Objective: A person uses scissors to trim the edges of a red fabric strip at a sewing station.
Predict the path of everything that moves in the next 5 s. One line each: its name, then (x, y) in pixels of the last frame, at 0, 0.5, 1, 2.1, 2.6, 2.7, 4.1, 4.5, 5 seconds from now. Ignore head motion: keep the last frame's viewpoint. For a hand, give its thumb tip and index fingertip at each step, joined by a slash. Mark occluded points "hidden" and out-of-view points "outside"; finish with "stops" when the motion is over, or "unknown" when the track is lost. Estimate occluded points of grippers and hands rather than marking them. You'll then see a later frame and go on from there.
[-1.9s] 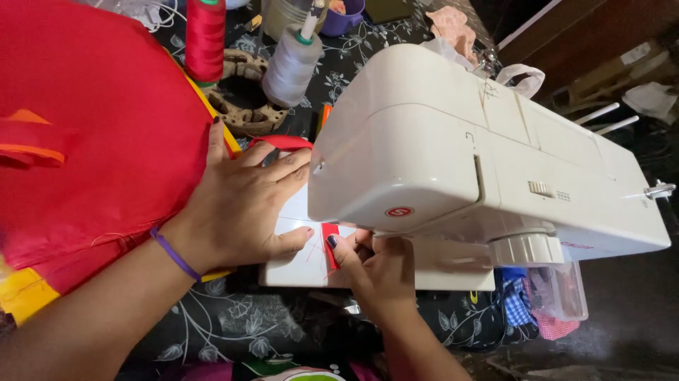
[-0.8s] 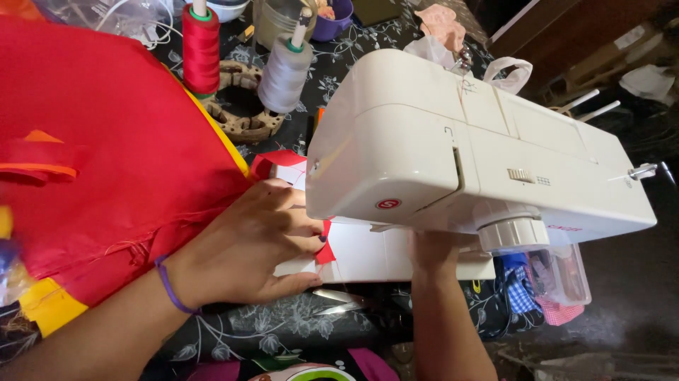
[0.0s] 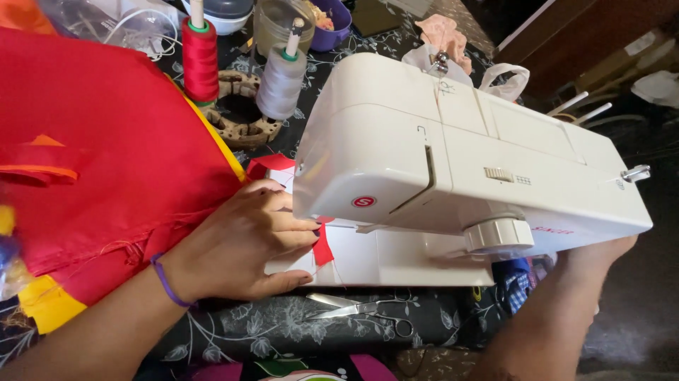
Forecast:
red fabric strip: (321, 243) (321, 244) (321, 248) (291, 222) (244, 265) (242, 272) (266, 163) outside outside
left hand: (316, 282)/(294, 253) (317, 280)/(304, 253) (327, 232)/(313, 207) (292, 206)/(270, 213) (241, 297)/(246, 292) (237, 309)/(244, 303) (267, 153)/(260, 158) (172, 354)/(217, 332) outside
right hand: (657, 153)/(648, 128) (603, 196)/(610, 170) (575, 220)/(597, 191) (625, 201)/(638, 187) (648, 225)/(644, 213) (649, 233)/(644, 221) (301, 297)/(281, 293) (301, 363)/(270, 345) outside/(335, 361)

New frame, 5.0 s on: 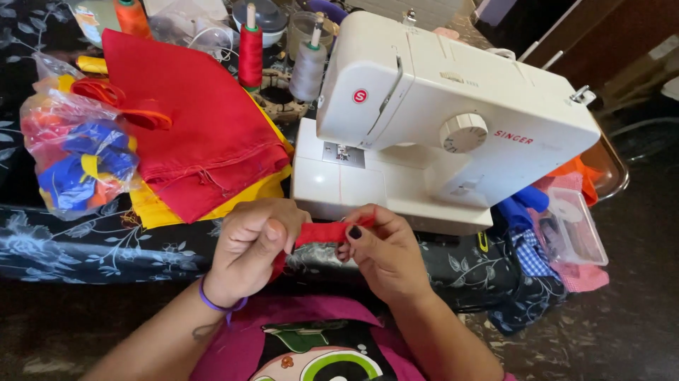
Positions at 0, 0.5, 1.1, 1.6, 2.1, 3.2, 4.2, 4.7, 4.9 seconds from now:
red fabric strip: (320, 232) (350, 240) (358, 223) (331, 213) (384, 262) (317, 232) (341, 224) stops
yellow-handled thread snips: (483, 240) (483, 240) hidden hidden hidden (482, 243) (426, 288) (384, 298) (379, 297)
left hand: (276, 228)/(287, 253) (310, 238)/(309, 263) (271, 238)/(271, 219) (187, 206)/(178, 178) (357, 279)/(347, 275) (323, 263)/(325, 228) (350, 266)/(350, 237) (354, 275)/(359, 253) (352, 274)/(360, 254)
right hand: (352, 231)/(348, 225) (393, 223)/(395, 234) (458, 206)/(459, 207) (493, 209)/(498, 215) (411, 241)/(415, 238) (474, 252)/(479, 258) (435, 288)/(403, 285) (388, 306)/(373, 321) (385, 305)/(373, 323)

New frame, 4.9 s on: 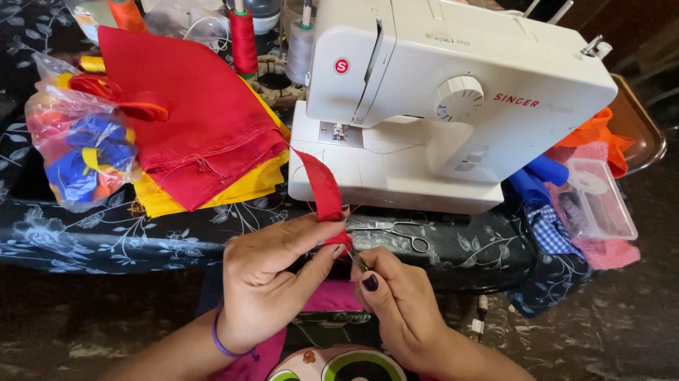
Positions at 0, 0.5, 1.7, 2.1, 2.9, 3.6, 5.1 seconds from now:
red fabric strip: (327, 198) (332, 200) (333, 203) (334, 205) (333, 205) (336, 208) (329, 206)
left hand: (336, 245)/(342, 224) (340, 247)/(346, 228) (340, 246)/(348, 231) (341, 247)/(348, 232) (341, 247)/(347, 233) (342, 250)/(350, 236) (338, 249)/(346, 231)

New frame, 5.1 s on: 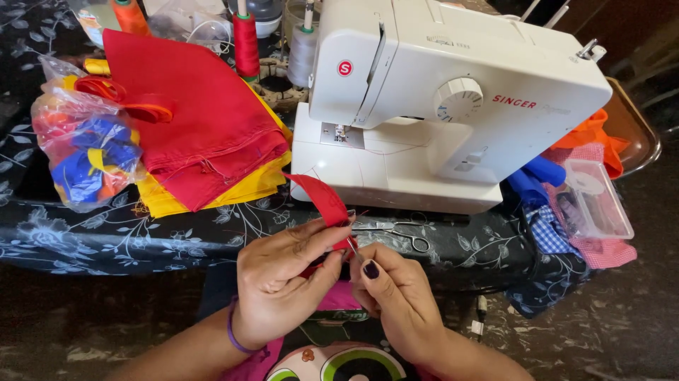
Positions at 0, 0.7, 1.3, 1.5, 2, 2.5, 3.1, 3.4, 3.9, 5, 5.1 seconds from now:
red fabric strip: (330, 205) (320, 201) (326, 218) (313, 226) (312, 238) (322, 223) (302, 197) (301, 185) (317, 202) (338, 198) (338, 202)
yellow-handled thread snips: (359, 256) (359, 263) (373, 264) (361, 271) (343, 273) (365, 251) (349, 236) (347, 240) (357, 259) (364, 245) (364, 244)
left hand: (339, 247)/(347, 229) (337, 245)/(333, 217) (329, 240)/(330, 207) (315, 223)/(326, 191) (321, 245)/(336, 197) (327, 231)/(335, 207) (293, 141)/(276, 112) (288, 103)/(283, 81) (317, 180)/(316, 104) (333, 214)/(346, 173) (333, 216)/(348, 177)
right hand: (370, 266)/(359, 289) (368, 268)/(356, 289) (383, 262)/(364, 282) (373, 269)/(350, 287) (357, 267)/(332, 296) (331, 265)/(339, 246) (320, 242)/(320, 247) (320, 249)/(313, 253) (325, 271)/(349, 289) (381, 245)/(340, 254) (382, 245)/(341, 254)

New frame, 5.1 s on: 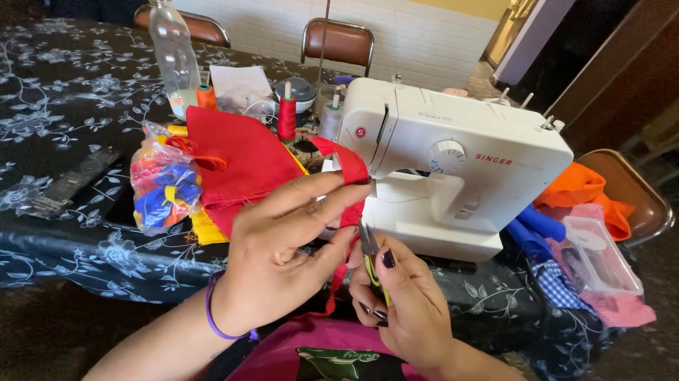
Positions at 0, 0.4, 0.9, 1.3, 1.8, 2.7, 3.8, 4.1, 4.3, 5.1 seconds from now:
red fabric strip: (351, 210) (353, 213) (353, 214) (359, 190) (357, 188) (353, 191) (353, 194) (355, 195) (355, 195) (343, 221)
yellow-handled thread snips: (370, 254) (370, 252) (370, 260) stops
left hand: (348, 221)/(358, 191) (352, 222)/(359, 194) (349, 224)/(357, 196) (353, 223)/(365, 205) (356, 223)/(363, 204) (351, 229)/(358, 209) (351, 230)/(362, 213) (350, 230)/(362, 215) (350, 230)/(363, 213) (345, 237)/(342, 203)
right hand: (383, 253)/(353, 264) (384, 250)/(351, 262) (381, 256)/(356, 273) (383, 258)/(356, 273) (382, 253)/(355, 271) (378, 263)/(356, 279) (378, 263)/(356, 281) (379, 261)/(358, 277) (379, 264)/(359, 280) (380, 279)/(373, 254)

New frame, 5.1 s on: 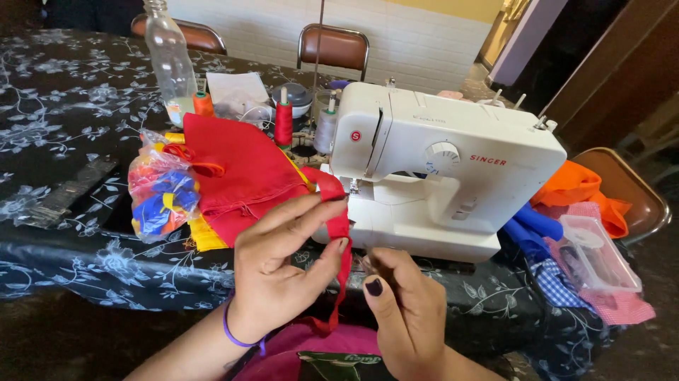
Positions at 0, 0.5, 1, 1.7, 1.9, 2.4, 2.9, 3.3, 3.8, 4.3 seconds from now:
yellow-handled thread snips: (366, 266) (369, 251) stops
right hand: (376, 281)/(369, 256) (369, 273)/(379, 248) (370, 270)/(377, 243) stops

